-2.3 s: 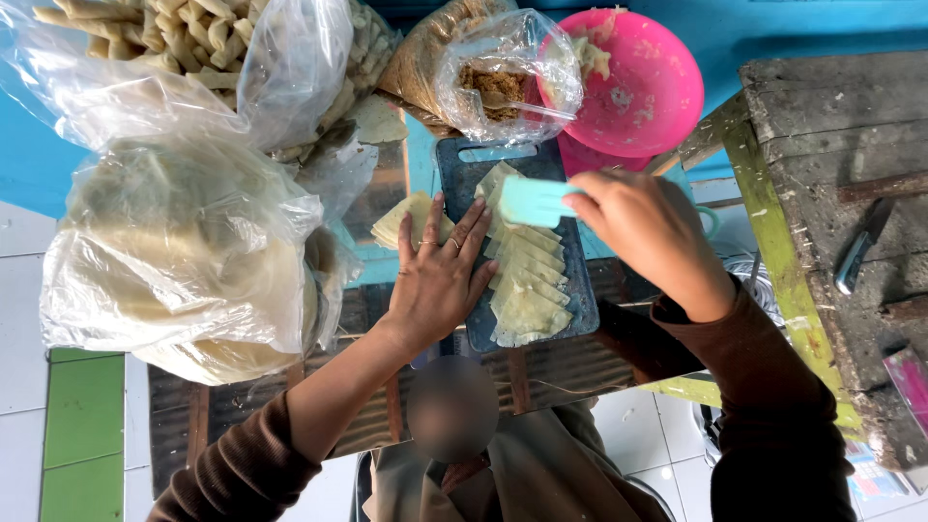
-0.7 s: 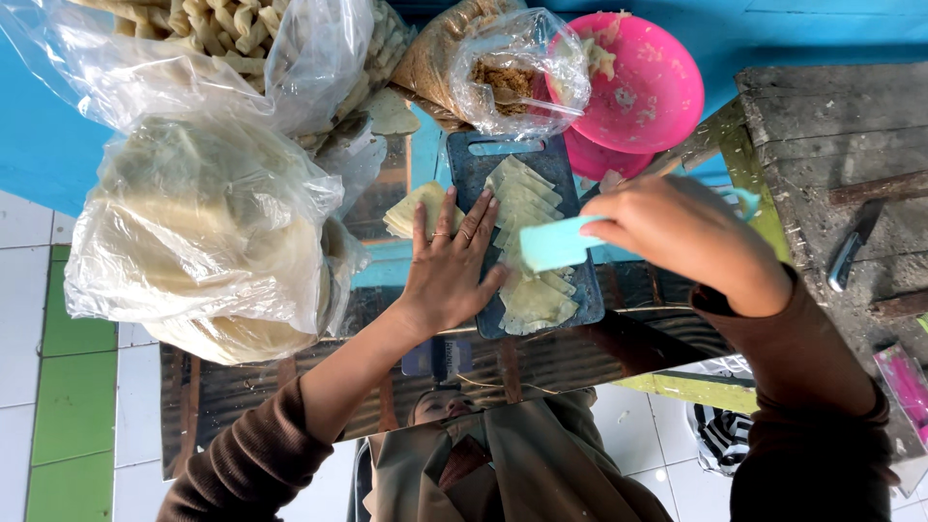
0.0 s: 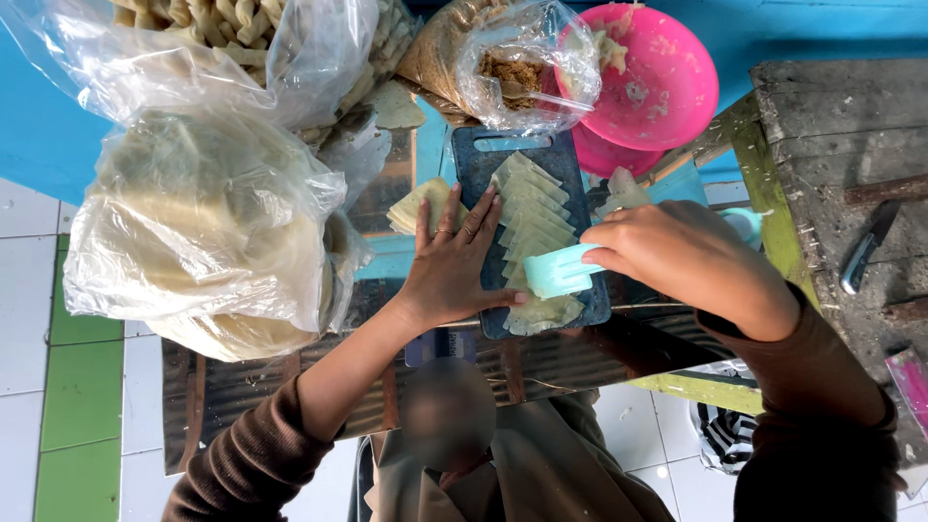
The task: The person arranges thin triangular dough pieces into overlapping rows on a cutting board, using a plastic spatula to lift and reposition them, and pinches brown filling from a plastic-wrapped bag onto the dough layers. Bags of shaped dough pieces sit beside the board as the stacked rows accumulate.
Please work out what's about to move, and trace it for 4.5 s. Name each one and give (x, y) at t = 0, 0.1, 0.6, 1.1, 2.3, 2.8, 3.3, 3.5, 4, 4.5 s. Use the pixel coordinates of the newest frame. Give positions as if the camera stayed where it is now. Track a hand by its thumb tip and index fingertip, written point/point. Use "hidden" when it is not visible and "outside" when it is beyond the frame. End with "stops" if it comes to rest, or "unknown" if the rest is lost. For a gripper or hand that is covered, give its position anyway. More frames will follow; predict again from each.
turquoise plastic spatula: (576, 265) (576, 267) (578, 266) (581, 268) (687, 113) stops
left hand: (525, 308)/(493, 198) (526, 307)/(493, 198) (526, 318)/(498, 200) (525, 316)/(496, 198) (528, 284)/(516, 273) (688, 422)/(853, 451) (557, 237)/(627, 248) (505, 236)/(575, 258) (505, 506)/(750, 464) outside
right hand: (590, 265)/(601, 253) (591, 263)/(607, 255) (595, 259)/(589, 245) (602, 264)/(599, 248) (589, 198)/(579, 187) (599, 228)/(598, 211) (612, 225)/(620, 187) (607, 210)/(618, 179) (600, 214)/(612, 195) (618, 197)/(633, 171)

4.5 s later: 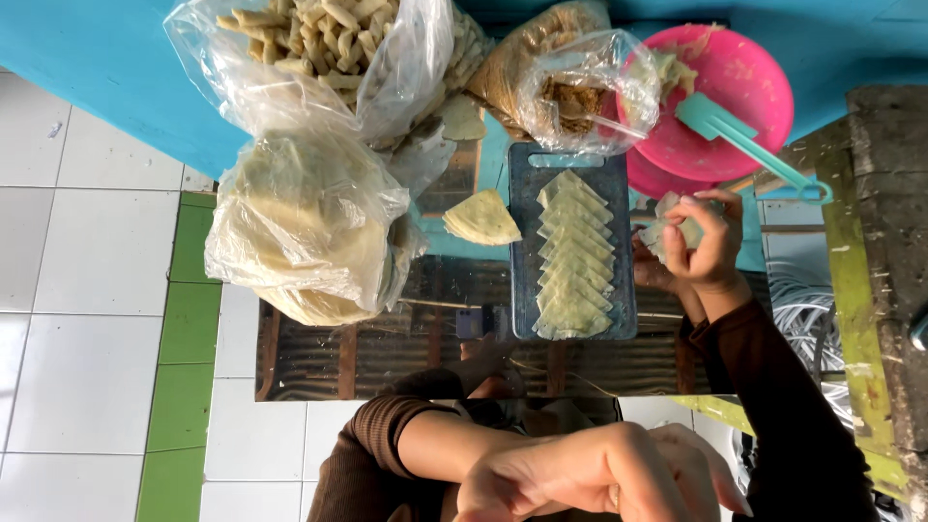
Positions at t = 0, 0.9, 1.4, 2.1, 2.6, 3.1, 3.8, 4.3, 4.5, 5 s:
small clear plastic spoon: (606, 125) (606, 125) (600, 125) (602, 127) (602, 126) (614, 199) (585, 322) (596, 333) (596, 327) (646, 101)
left hand: (470, 500)/outside (617, 355)/(616, 311) (531, 292)/(514, 289) (538, 324)/(516, 303) (531, 316)/(514, 301) (535, 321)/(519, 298) (539, 337)/(529, 311) (542, 337)/(521, 308) (546, 346)/(524, 306) (545, 334)/(521, 297)
right hand: (666, 217)/(683, 194) (648, 155)/(669, 130) (612, 125)/(615, 113) (622, 124)/(623, 113) (628, 120)/(623, 113) (658, 223)/(655, 212) (635, 343)/(632, 329) (650, 352)/(649, 348) (644, 345)/(641, 333) (690, 105)/(688, 98)

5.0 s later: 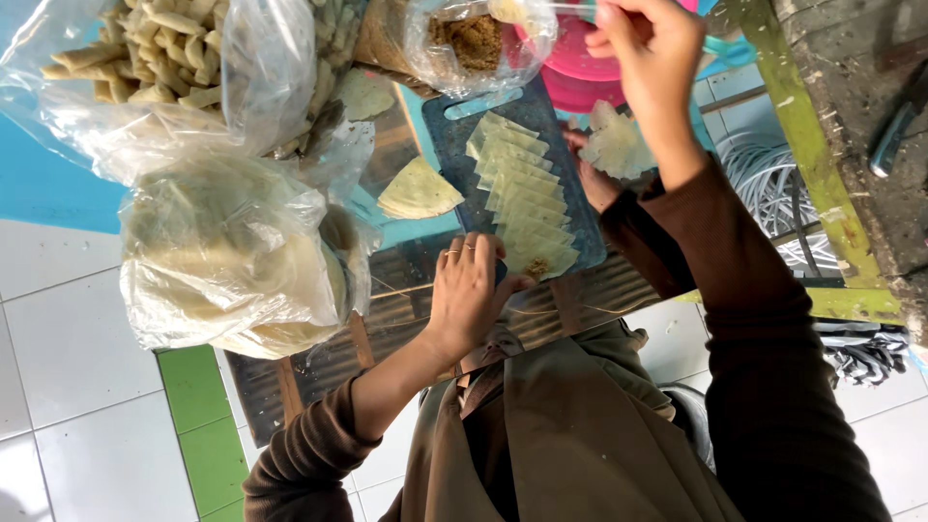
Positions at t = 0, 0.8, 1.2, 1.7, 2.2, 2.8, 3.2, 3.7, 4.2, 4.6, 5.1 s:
small clear plastic spoon: (551, 9) (512, 49) stops
left hand: (531, 281)/(496, 253) (529, 275)/(494, 249) (515, 265)/(490, 246) (512, 277)/(491, 269) (504, 283)/(492, 282) (520, 296)/(509, 275) (513, 278)/(512, 275) (504, 277)/(515, 264) (518, 265)/(509, 259) (522, 259)/(506, 261) (515, 256)/(503, 258)
right hand: outside (571, 399)/(529, 377) (584, 383)/(556, 367) (571, 254)/(584, 241) (555, 263)/(566, 255) (545, 280)/(541, 259) (535, 290)/(531, 269) (539, 261)/(538, 248) (541, 256)/(542, 251) (535, 248)/(543, 243) (552, 276)/(537, 254)

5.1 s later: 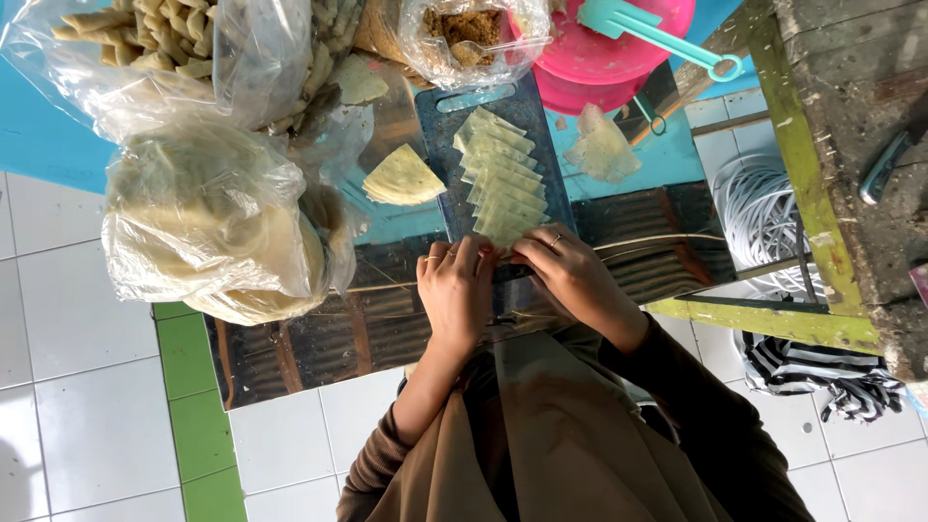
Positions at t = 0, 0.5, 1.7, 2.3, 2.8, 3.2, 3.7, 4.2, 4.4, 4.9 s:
thin triangular dough wrapper: (505, 252) (505, 246) (540, 242) hidden hidden hidden hidden hidden hidden hidden
left hand: (497, 250)/(485, 250) (498, 237)/(482, 236) (536, 269)/(525, 232) (357, 128)/(322, 114) (484, 236)/(467, 228) (500, 245)/(485, 241) (497, 246)/(483, 244) (495, 251)/(490, 248) (502, 253)/(497, 250) (505, 252)/(489, 233)
right hand: (531, 273)/(517, 250) (522, 244)/(522, 235) (570, 252)/(560, 227) (555, 243)/(549, 215) (556, 225)/(556, 213) (533, 55)/(532, 35) (533, 45)/(529, 36) (520, 44)/(520, 36) (526, 42)/(528, 30) (504, 60)/(506, 49)

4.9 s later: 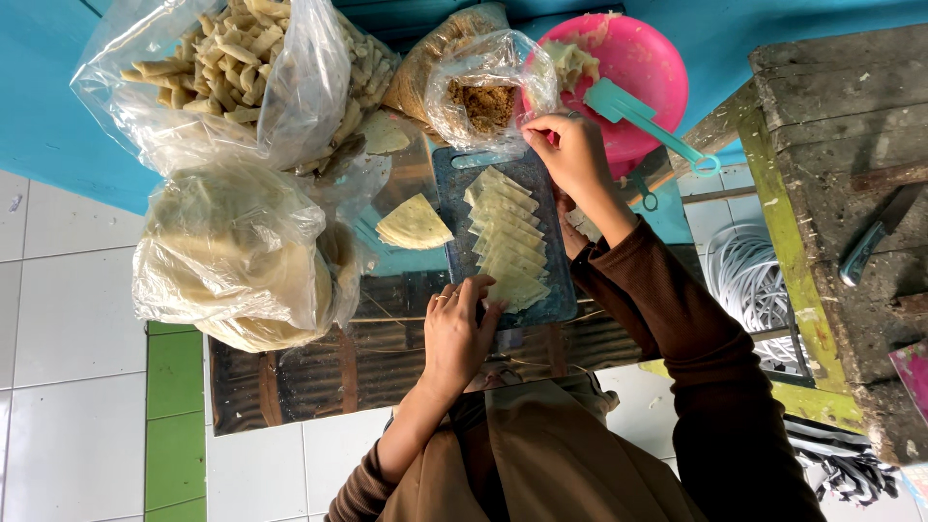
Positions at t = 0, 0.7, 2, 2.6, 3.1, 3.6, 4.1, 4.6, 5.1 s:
small clear plastic spoon: (513, 120) (529, 120) (546, 292) (547, 289) (538, 296) (573, 261) (524, 123) stops
left hand: (503, 302)/(489, 282) (493, 307)/(472, 279) (523, 305)/(479, 268) (528, 312)/(483, 269) (520, 325)/(479, 271) (517, 321)/(480, 272) (501, 315)/(480, 272) (502, 320)/(499, 296) (498, 312)/(503, 301)
right hand: (516, 126)/(519, 117) (540, 116)/(539, 112) (582, 296)/(581, 286) (586, 294)/(584, 284) (576, 304)/(573, 293) (620, 272)/(613, 260) (549, 167)/(565, 144) (546, 298)/(558, 291) (519, 315)/(516, 290)

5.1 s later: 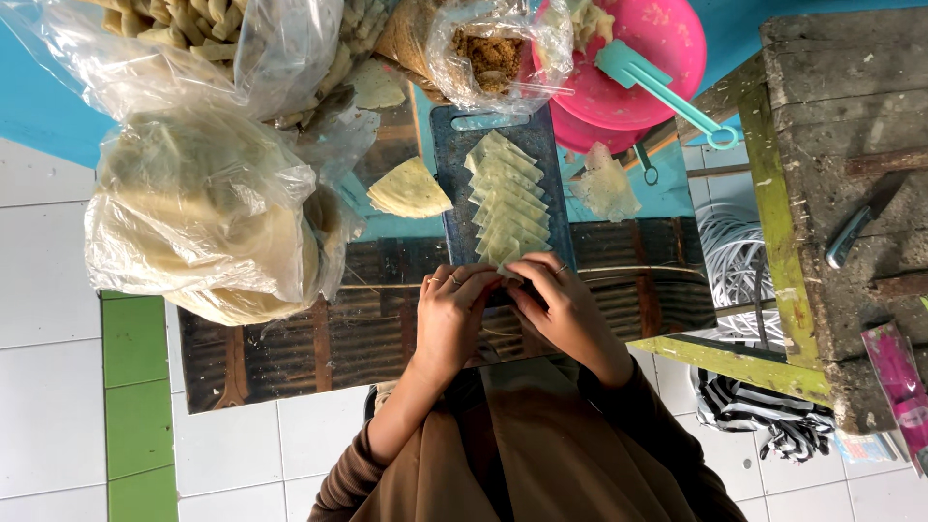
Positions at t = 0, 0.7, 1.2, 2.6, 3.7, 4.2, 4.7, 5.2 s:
small clear plastic spoon: (529, 86) (529, 86) (529, 86) (529, 86) hidden (512, 75) (515, 83) (517, 75)
thin triangular dough wrapper: (505, 267) (499, 261) (503, 265) (503, 250) (438, 53) hidden hidden hidden
left hand: (490, 287)/(495, 276) (485, 265)/(485, 257) (488, 263)/(489, 256) (498, 252)/(492, 244) (510, 259)/(494, 247) (510, 260)/(505, 241) (503, 269)/(494, 243) (503, 268)/(494, 241)
right hand: (512, 290)/(511, 265) (504, 264)/(515, 253) (514, 261)/(517, 255) (526, 256)/(519, 244) (479, 39)/(466, 36) (512, 70)/(517, 57) (523, 88)/(519, 78) (517, 68)/(513, 53)

